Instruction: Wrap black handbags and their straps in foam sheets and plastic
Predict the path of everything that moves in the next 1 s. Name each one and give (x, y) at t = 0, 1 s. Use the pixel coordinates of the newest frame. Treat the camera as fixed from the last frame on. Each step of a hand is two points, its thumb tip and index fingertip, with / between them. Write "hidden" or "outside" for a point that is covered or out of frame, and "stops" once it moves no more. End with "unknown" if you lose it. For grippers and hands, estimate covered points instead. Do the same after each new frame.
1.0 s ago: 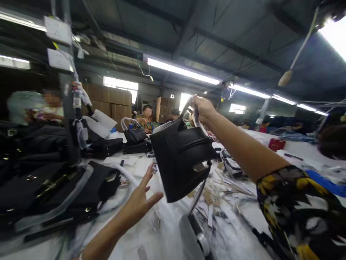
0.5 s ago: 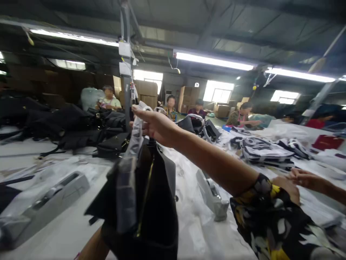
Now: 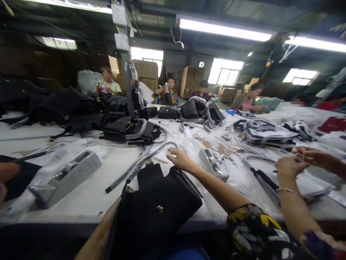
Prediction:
black handbag with gold clasp: (160, 178) (168, 185)
right hand: (167, 156)/(167, 150) (185, 200)/(174, 186)

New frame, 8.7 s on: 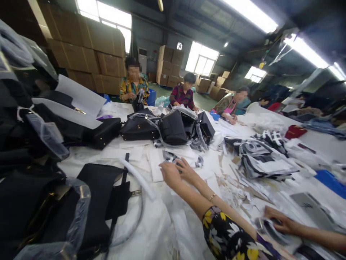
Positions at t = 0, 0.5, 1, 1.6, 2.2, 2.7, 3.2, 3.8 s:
stack of white foam strips: hidden hidden hidden (190, 156) (190, 156) (190, 156) (186, 156) (184, 134)
coiled strap in plastic: (169, 156) (169, 156) (169, 156) (174, 158) (227, 165) hidden hidden hidden

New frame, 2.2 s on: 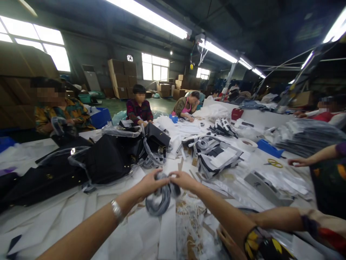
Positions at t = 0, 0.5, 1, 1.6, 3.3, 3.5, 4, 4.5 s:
stack of white foam strips: (141, 183) (141, 183) (130, 188) (115, 164) (116, 189) (115, 189) (109, 185) (109, 185)
coiled strap in plastic: hidden hidden hidden hidden (143, 175) (143, 174) (144, 171) (147, 163)
left hand: (171, 177)/(164, 169) (146, 194)/(144, 182) (119, 187)/(123, 186) (104, 169)/(111, 166) (105, 193)/(104, 190) (99, 191)/(97, 187) (113, 208)/(117, 201) (152, 220)/(153, 219)
right hand: (170, 177)/(169, 176) (154, 184)/(154, 180) (131, 171)/(133, 177) (122, 195)/(131, 176) (147, 187)/(144, 186) (147, 184)/(146, 173) (151, 176)/(145, 175) (147, 170)/(147, 164)

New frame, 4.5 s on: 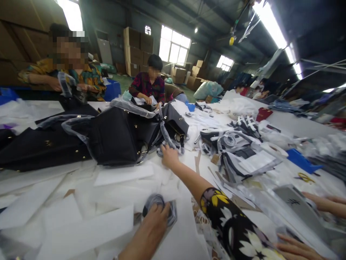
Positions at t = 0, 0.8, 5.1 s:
coiled strap in plastic: (159, 209) (149, 199) (169, 205)
coiled strap in plastic: (165, 150) (184, 155) (187, 192)
left hand: (166, 220)/(166, 217) (148, 214)/(150, 206) unknown
right hand: (162, 157)/(163, 150) (178, 153)/(179, 143) unknown

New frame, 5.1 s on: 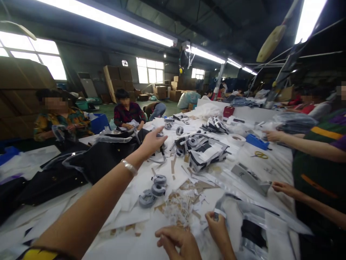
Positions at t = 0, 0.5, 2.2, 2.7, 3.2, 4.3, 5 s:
right hand: (159, 240)/(154, 236) outside unknown

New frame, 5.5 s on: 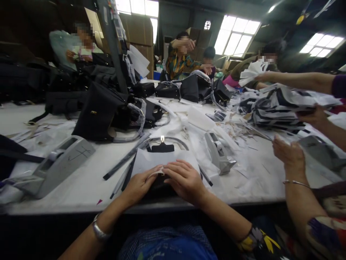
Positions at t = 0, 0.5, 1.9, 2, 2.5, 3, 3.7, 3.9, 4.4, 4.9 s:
white foam sheet: (164, 162) (157, 157) (160, 171) (160, 172) (163, 172) (162, 169) (162, 172) stops
left hand: (158, 176)/(161, 166) (150, 168)/(158, 167) (157, 195)/(166, 183) (157, 195)/(167, 183) (158, 195)/(167, 183) (159, 196)/(167, 182) (159, 199)/(166, 181) (158, 201)/(166, 183) (159, 203)/(165, 181) (158, 201)/(160, 183)
right hand: (170, 182)/(163, 174) (160, 173)/(164, 170) (171, 189)/(163, 177) (171, 188)/(164, 177) (172, 189)/(164, 180) (166, 183)/(160, 174) (167, 185)/(160, 173) (169, 186)/(162, 173) (174, 182)/(164, 177) (169, 185)/(159, 177)

